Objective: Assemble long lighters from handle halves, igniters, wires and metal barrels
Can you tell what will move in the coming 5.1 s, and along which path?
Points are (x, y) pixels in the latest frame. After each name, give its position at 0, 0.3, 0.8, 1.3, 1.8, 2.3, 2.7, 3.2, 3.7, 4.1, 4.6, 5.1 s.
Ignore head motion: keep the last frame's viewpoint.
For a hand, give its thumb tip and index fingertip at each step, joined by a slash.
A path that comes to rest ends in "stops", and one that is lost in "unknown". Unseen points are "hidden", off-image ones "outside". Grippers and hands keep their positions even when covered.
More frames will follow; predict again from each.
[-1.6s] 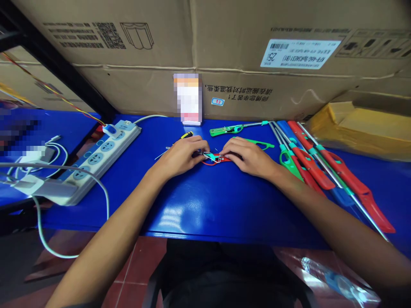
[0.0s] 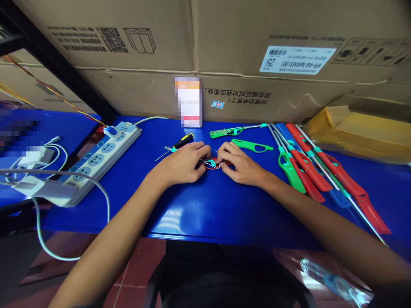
left hand: (201, 163)/(207, 163) (203, 161)/(205, 164) (207, 162)/(206, 164) (208, 160)/(208, 162) (208, 160)/(211, 163) (208, 159)/(211, 162) (209, 159)/(211, 161) stops

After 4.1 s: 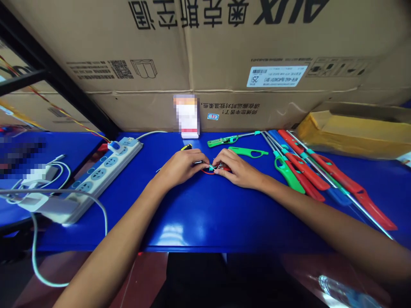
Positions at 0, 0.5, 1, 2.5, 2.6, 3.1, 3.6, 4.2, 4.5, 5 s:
left hand: (208, 164)/(209, 167) (209, 164)/(210, 165) (209, 163)/(209, 164) (210, 163)/(209, 164) (210, 163)/(209, 163) (208, 165)/(209, 166) (210, 165)/(211, 167) (210, 165)/(212, 167) (205, 165)/(211, 167) (199, 165)/(217, 165)

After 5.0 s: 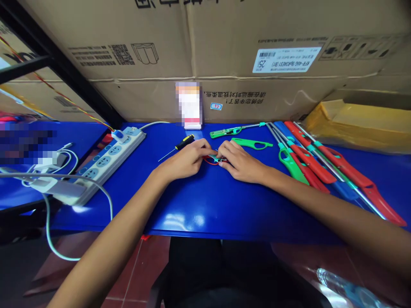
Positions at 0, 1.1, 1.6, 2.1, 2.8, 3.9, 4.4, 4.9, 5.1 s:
silver metal barrel: hidden (197, 153) (198, 151) (196, 148) (194, 147) (162, 139) (186, 158) (194, 153) (194, 153)
left hand: (199, 155)/(218, 155) (202, 158)/(204, 159) (203, 157)/(204, 158) (205, 155)/(205, 157) (198, 154)/(203, 156) (159, 144)/(161, 146) (186, 164)/(188, 164) (197, 146)/(199, 147) (200, 147)/(199, 151)
right hand: (220, 162)/(217, 163) (207, 159)/(208, 159) (209, 157)/(211, 162) (211, 156)/(212, 160) (209, 157)/(211, 160) (210, 153)/(213, 158) stops

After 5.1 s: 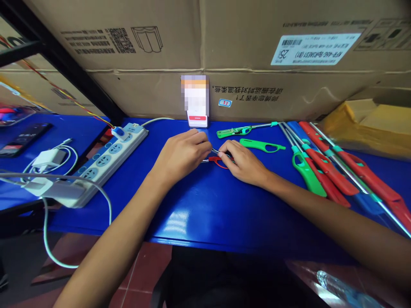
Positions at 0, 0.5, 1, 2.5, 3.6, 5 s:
left hand: (208, 148)/(205, 153) (205, 148)/(204, 154) (201, 151)/(201, 156) (198, 155)/(201, 157) (197, 155)/(203, 154) (201, 156)/(204, 156)
right hand: (219, 153)/(223, 158) (219, 155)/(222, 159) (218, 158)/(220, 160) (223, 160)/(220, 161) (223, 161)/(219, 161) (231, 150)/(227, 147)

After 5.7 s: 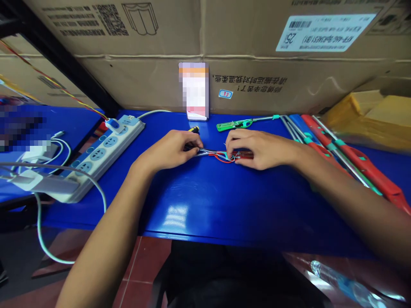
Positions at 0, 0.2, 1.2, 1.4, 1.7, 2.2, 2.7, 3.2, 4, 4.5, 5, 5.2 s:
left hand: (199, 150)/(203, 152) (199, 149)/(202, 152) (196, 150)/(202, 151) (196, 149)/(201, 150) (196, 150)/(202, 151) (195, 150)/(203, 151) (201, 151)/(205, 152) (202, 152)/(208, 154) (207, 151)/(209, 156) (210, 153)/(208, 157) stops
right hand: (237, 160)/(231, 163) (232, 159)/(231, 162) (226, 157)/(227, 158) (227, 156)/(227, 157) (227, 155)/(224, 152) (221, 156)/(220, 152) (221, 152)/(221, 156) stops

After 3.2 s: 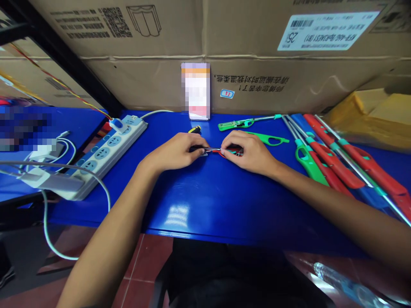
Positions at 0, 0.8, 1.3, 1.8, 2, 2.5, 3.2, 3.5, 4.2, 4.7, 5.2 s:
left hand: (204, 151)/(210, 153) (209, 150)/(211, 155) (212, 151)/(210, 156) (211, 152)/(209, 155) (212, 152)/(209, 155) (214, 153)/(210, 151) (213, 153)/(211, 153) (213, 155)/(212, 154) (216, 152)/(212, 157) (220, 154)/(212, 155) (218, 151)/(210, 157)

